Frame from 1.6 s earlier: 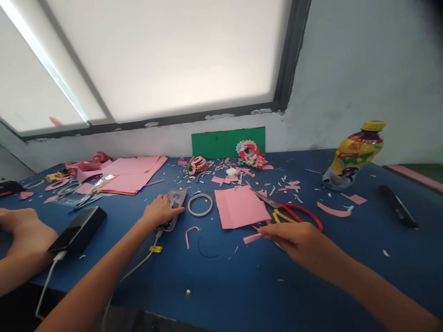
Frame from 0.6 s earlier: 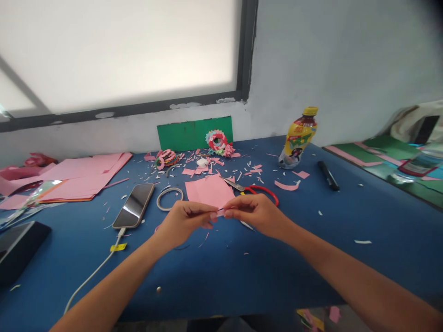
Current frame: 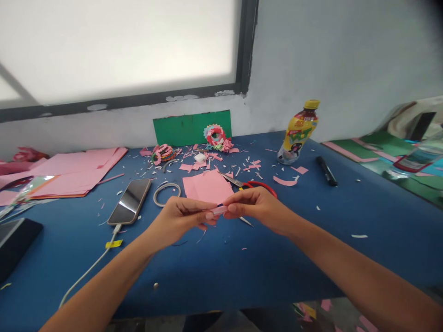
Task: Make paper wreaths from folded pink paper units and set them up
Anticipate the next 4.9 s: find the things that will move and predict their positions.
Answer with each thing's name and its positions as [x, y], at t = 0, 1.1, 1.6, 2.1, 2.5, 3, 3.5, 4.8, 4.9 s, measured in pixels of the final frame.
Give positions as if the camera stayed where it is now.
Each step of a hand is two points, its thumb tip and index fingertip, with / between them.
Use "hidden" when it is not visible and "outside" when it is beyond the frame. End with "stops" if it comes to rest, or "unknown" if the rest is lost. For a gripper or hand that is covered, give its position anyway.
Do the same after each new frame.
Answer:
small folded pink paper strip: [219, 210] [219, 209] [220, 213] [223, 221] [224, 240] [226, 235] [220, 205] [220, 232] [219, 232]
left hand: [215, 216]/[221, 207] [211, 218]/[220, 216] [221, 217]/[224, 216] [215, 235]/[231, 230] [203, 252]/[229, 247] [200, 247]/[211, 238] [214, 209]/[217, 204] [219, 236]/[219, 239] [218, 236]/[218, 238]
right hand: [227, 209]/[223, 204] [228, 214]/[223, 206] [224, 216]/[217, 211] [237, 231]/[222, 236] [246, 252]/[230, 256] [246, 237]/[237, 237] [229, 205]/[229, 201] [225, 230]/[221, 231] [227, 230]/[223, 233]

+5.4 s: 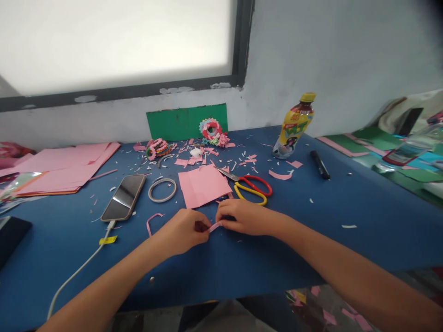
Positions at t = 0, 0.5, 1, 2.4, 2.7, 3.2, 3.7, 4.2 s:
small folded pink paper strip: [215, 226] [217, 217] [212, 219] [211, 222] [213, 218] [223, 213] stops
thin white tape roll: [162, 190] [162, 190] [162, 190] [162, 190] [162, 190] [180, 178] [212, 191] [205, 205]
left hand: [211, 233]/[213, 235] [215, 223]/[213, 227] [207, 221]/[213, 219] [214, 217]/[213, 220] [204, 211]/[206, 200] [176, 187]/[177, 190] [190, 197]/[196, 198] [199, 205]/[200, 195]
right hand: [221, 223]/[218, 226] [217, 222]/[216, 220] [217, 216]/[217, 219] [217, 214]/[217, 211] [221, 210]/[220, 204] [222, 193]/[222, 186] [222, 199]/[217, 190] [216, 213]/[211, 210]

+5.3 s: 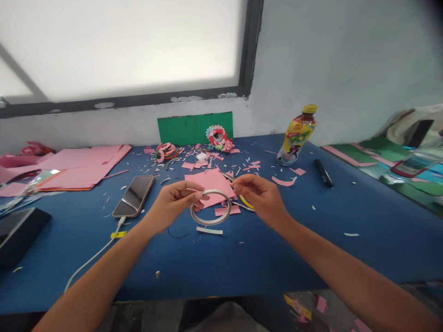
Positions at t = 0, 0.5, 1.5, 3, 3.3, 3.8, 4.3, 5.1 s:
thin white tape roll: [210, 207] [213, 210] [213, 207] [217, 236] [220, 225] [215, 239] [236, 206] [241, 204]
narrow white and tan card strip: [210, 231] [210, 231] [210, 231] [210, 231] [210, 231] [210, 231] [210, 231] [216, 212]
left hand: [204, 194]/[204, 191] [202, 193]/[202, 190] [204, 189]/[201, 189] [216, 220]/[220, 218] [214, 217]/[218, 211] [212, 205]/[212, 197] [200, 228]/[200, 220] [211, 212]/[208, 210]
right hand: [235, 184]/[234, 185] [254, 171]/[256, 173] [225, 196]/[223, 193] [226, 215]/[200, 210] [220, 209]/[207, 212] [213, 218]/[216, 213] [230, 200]/[230, 198] [230, 209]/[226, 206]

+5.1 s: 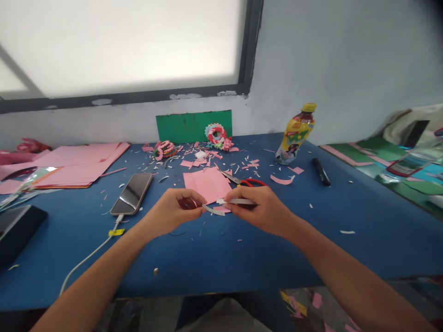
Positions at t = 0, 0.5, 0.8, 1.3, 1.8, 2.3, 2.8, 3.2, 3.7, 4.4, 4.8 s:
thin white tape roll: [239, 202] [234, 204] [233, 207] [243, 203] [238, 218] [235, 235] [239, 226] [241, 228] [237, 240] [228, 236] [227, 235]
narrow white and tan card strip: [214, 210] [217, 210] [219, 211] [221, 206] [212, 208] [212, 216] [211, 217] [211, 217] [212, 207] [210, 200] [209, 198]
left hand: [209, 210]/[206, 208] [211, 208]/[212, 201] [213, 210]/[214, 205] [205, 201]/[208, 195] [213, 208]/[215, 201] [215, 207]/[213, 200] [211, 201]/[209, 196] [211, 201]/[211, 196] [212, 203]/[214, 196] [214, 208]/[214, 189] [211, 206]/[210, 186]
right hand: [228, 207]/[225, 204] [224, 207]/[220, 203] [226, 210]/[221, 207] [234, 205]/[231, 204] [228, 212]/[221, 209] [215, 226]/[214, 221] [222, 212]/[223, 211] [221, 222]/[222, 218] [213, 222]/[215, 228] [211, 214]/[207, 218] [211, 212]/[208, 219]

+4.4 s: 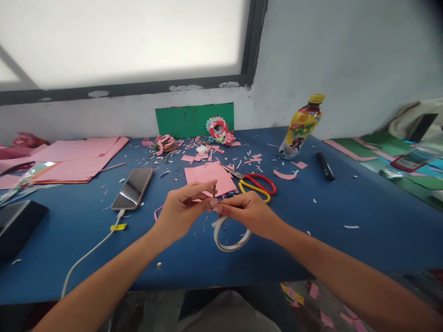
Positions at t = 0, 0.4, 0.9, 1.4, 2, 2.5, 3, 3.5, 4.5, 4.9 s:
thin white tape roll: [233, 231] [231, 230] [229, 231] [229, 232] [232, 230] [235, 225] [235, 225] [238, 229] [237, 210] [235, 209]
narrow white and tan card strip: [214, 195] [213, 193] [211, 191] [212, 192] [215, 194] [219, 190] [217, 193] [214, 204] [224, 223] [224, 223]
left hand: [218, 203]/[218, 183] [215, 201]/[214, 180] [214, 199]/[215, 179] [215, 199]/[211, 179] [213, 195]/[209, 173] [212, 189]/[209, 182] [215, 192]/[214, 183] [211, 190]/[211, 178] [223, 207]/[223, 198] [222, 207]/[224, 200]
right hand: [215, 209]/[210, 213] [215, 207]/[211, 213] [213, 205]/[210, 213] [214, 204]/[210, 212] [218, 199]/[214, 211] [221, 198]/[219, 206] [220, 203]/[218, 209] [225, 204]/[221, 204] stops

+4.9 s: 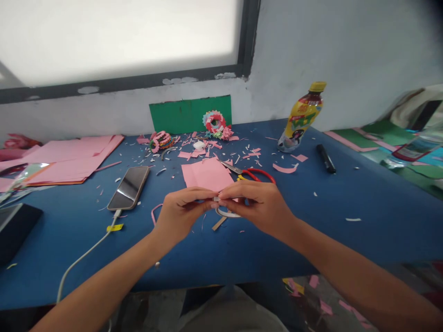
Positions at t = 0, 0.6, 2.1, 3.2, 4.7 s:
thin white tape roll: [232, 207] [230, 207] [235, 208] hidden [237, 215]
left hand: [218, 205]/[220, 198] [217, 205]/[220, 198] [212, 193]/[212, 188] [202, 187]/[202, 182] [212, 189]/[209, 180]

